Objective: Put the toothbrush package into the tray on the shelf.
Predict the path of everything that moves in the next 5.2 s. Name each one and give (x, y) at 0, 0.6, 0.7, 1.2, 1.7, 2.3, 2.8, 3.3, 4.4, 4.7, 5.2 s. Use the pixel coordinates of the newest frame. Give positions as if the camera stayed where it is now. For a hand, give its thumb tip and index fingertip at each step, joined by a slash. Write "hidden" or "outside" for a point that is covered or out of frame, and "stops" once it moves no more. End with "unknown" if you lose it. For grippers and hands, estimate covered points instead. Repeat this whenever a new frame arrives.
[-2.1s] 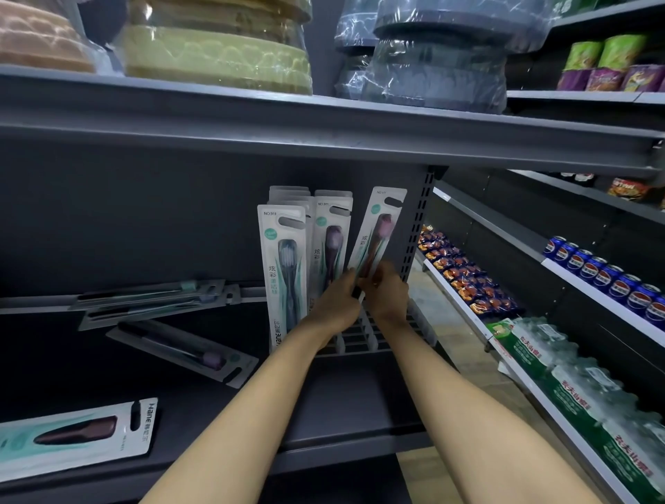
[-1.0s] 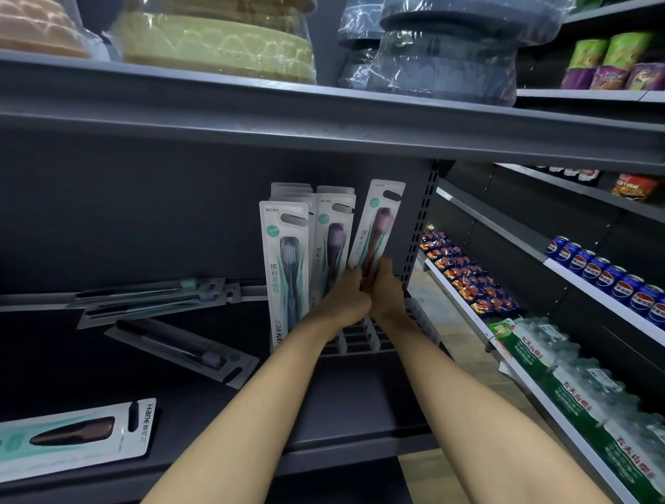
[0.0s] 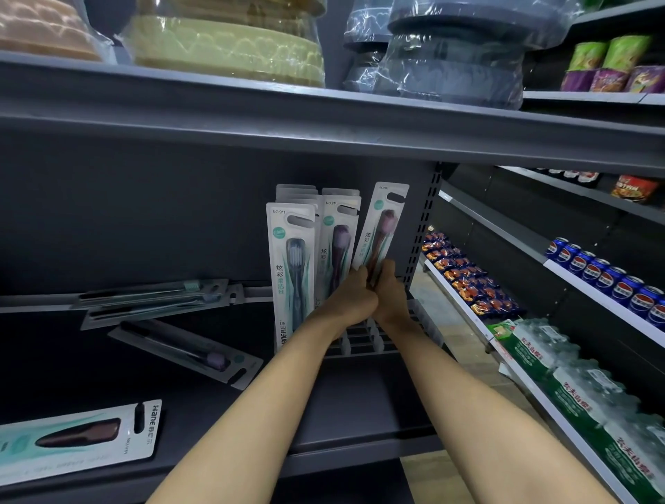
purple toothbrush package: (185, 353) (185, 353) (185, 353) (185, 353) (185, 353) (185, 353) (185, 353) (185, 353) (205, 340) (220, 335) (266, 303)
left hand: (363, 302)/(372, 265) (373, 291)/(373, 260) (375, 286)/(379, 265) (375, 292)/(374, 265) (373, 290)/(380, 277) (371, 291)/(368, 261) (355, 322)/(377, 301) (251, 351)/(269, 319) (186, 358)/(195, 331) (206, 354)/(222, 307) (263, 339)/(253, 301)
right hand: (361, 278)/(374, 276) (357, 276)/(371, 274) (358, 278)/(371, 274) (358, 280)/(370, 275) (358, 285)/(370, 282) (351, 289)/(366, 278) (361, 311)/(363, 300) (269, 363)/(263, 352) (217, 343)/(225, 349) (226, 329)/(235, 328) (262, 305)/(300, 255)

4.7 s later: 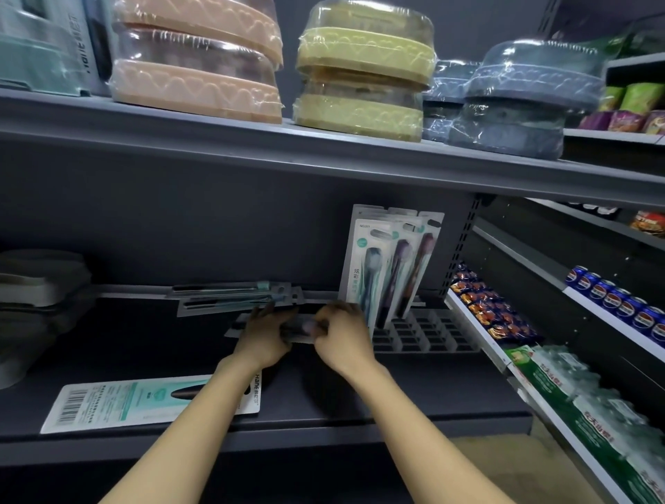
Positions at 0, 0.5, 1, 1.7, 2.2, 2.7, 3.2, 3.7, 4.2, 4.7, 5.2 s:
purple toothbrush package: (288, 328) (336, 301) (382, 300) (436, 301) (423, 272) (402, 266) (398, 266) (403, 266) (405, 265) (402, 265) (398, 263)
left hand: (287, 340)/(297, 303) (342, 328)/(331, 297) (421, 319)/(385, 298) (439, 334)/(435, 305) (406, 309)/(426, 287) (389, 313)/(388, 278) (398, 308)/(388, 273) (401, 306)/(391, 273) (402, 308)/(393, 272) (399, 308)/(390, 273) (400, 307)/(390, 277)
right hand: (312, 317)/(315, 319) (355, 296)/(381, 260) (360, 355)/(369, 326) (428, 342)/(434, 322) (416, 308)/(422, 290) (399, 304)/(404, 300) (395, 299)/(398, 298) stops

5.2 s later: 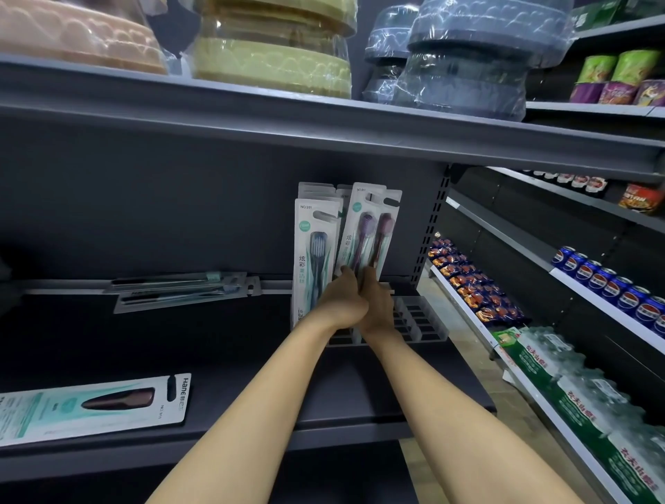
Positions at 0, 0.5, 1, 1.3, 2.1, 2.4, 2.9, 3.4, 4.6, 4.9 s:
purple toothbrush package: (359, 248) (354, 249) (357, 251) (358, 252) (358, 255) (357, 255) (358, 258) (351, 260) stops
left hand: (352, 298)/(345, 264) (356, 294)/(348, 269) (361, 291)/(343, 262) (362, 291)/(346, 263) (327, 313)/(336, 323) (309, 294)/(273, 271) (332, 278)/(298, 253) (326, 281)/(313, 255) (309, 320)/(298, 297) (264, 328)/(245, 298)
right hand: (350, 285)/(356, 286) (348, 286)/(353, 282) (346, 288)/(353, 281) (349, 291)/(355, 282) (345, 292)/(356, 284) (344, 291)/(356, 280) (346, 296)/(352, 286) (345, 298)/(352, 289) (348, 324)/(346, 322) (273, 335)/(276, 321)

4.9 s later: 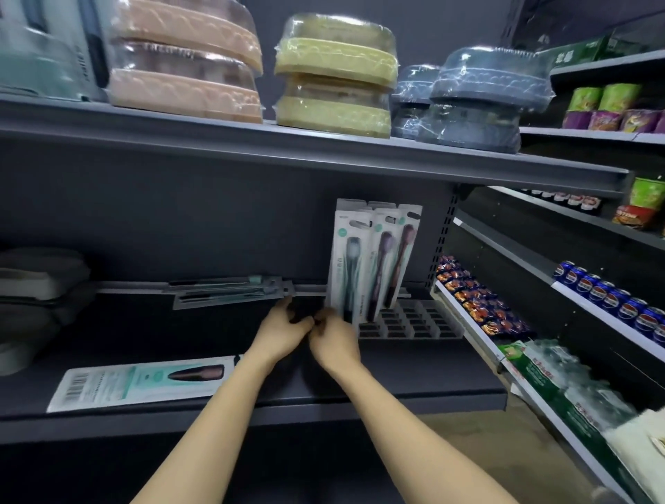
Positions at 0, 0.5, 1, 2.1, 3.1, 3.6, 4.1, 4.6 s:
pink toothbrush package: (151, 381) (159, 382) (186, 370) (343, 306) (415, 262) (420, 251) (414, 252) (412, 254)
left hand: (311, 317)/(291, 294) (217, 349)/(206, 323) (204, 387)/(214, 339) (357, 287)/(364, 305) (397, 301)/(416, 270) (391, 296)/(409, 264) (392, 293)/(400, 268) (399, 294)/(394, 266)
right hand: (316, 324)/(316, 314) (220, 355)/(230, 340) (241, 347)/(242, 355) (343, 330)/(340, 319) (405, 298)/(411, 279) (410, 288)/(414, 279) (402, 289)/(406, 283) (399, 290)/(404, 285)

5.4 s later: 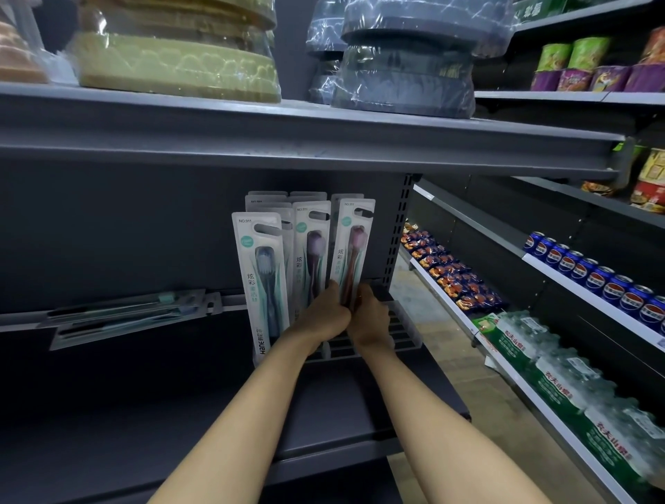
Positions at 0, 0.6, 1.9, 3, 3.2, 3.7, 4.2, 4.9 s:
green toothbrush package: (125, 304) (125, 304) (125, 304) (125, 304) (125, 304) (125, 304) (137, 303) (126, 365)
left hand: (345, 311)/(343, 280) (350, 297)/(343, 283) (278, 356)/(299, 330) (124, 366)/(142, 334) (130, 361)/(147, 331) (129, 346)/(152, 323) (112, 338)/(127, 324) (121, 339)/(115, 313)
right hand: (348, 302)/(351, 299) (353, 300)/(350, 299) (303, 349)/(304, 343) (175, 334)/(188, 325) (177, 335)/(188, 313) (185, 330)/(190, 303) (197, 314)/(194, 314) (220, 331)/(213, 316)

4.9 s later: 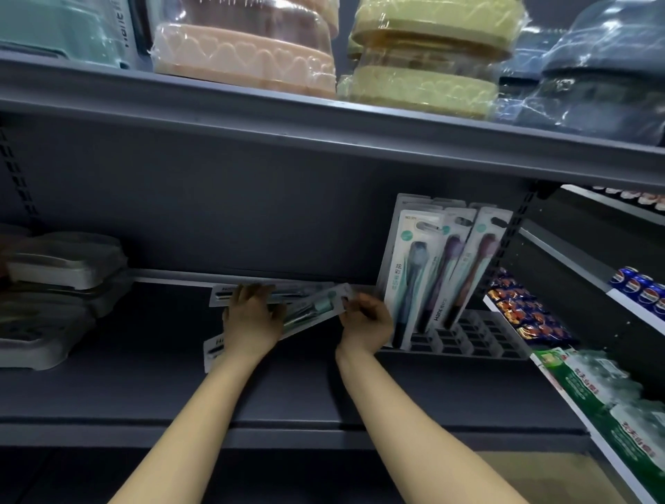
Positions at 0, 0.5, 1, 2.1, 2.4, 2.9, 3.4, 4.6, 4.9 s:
green toothbrush package: (279, 325) (298, 332) (342, 332) (474, 350) (494, 339) (505, 318) (528, 307) (540, 269) (528, 262)
left hand: (280, 303)/(271, 282) (300, 362)/(298, 309) (336, 363)/(342, 306) (443, 348)/(467, 313) (460, 340)/(478, 304) (471, 328)/(491, 295) (477, 337)/(504, 301) (499, 316)/(520, 272) (482, 308)/(496, 269)
right hand: (350, 311)/(353, 297) (373, 310)/(381, 303) (400, 311)/(390, 308) (486, 335)/(488, 326) (488, 339)/(495, 331) (476, 346)/(490, 325) (499, 335)/(510, 315) (519, 306)/(527, 281) (509, 297)/(516, 281)

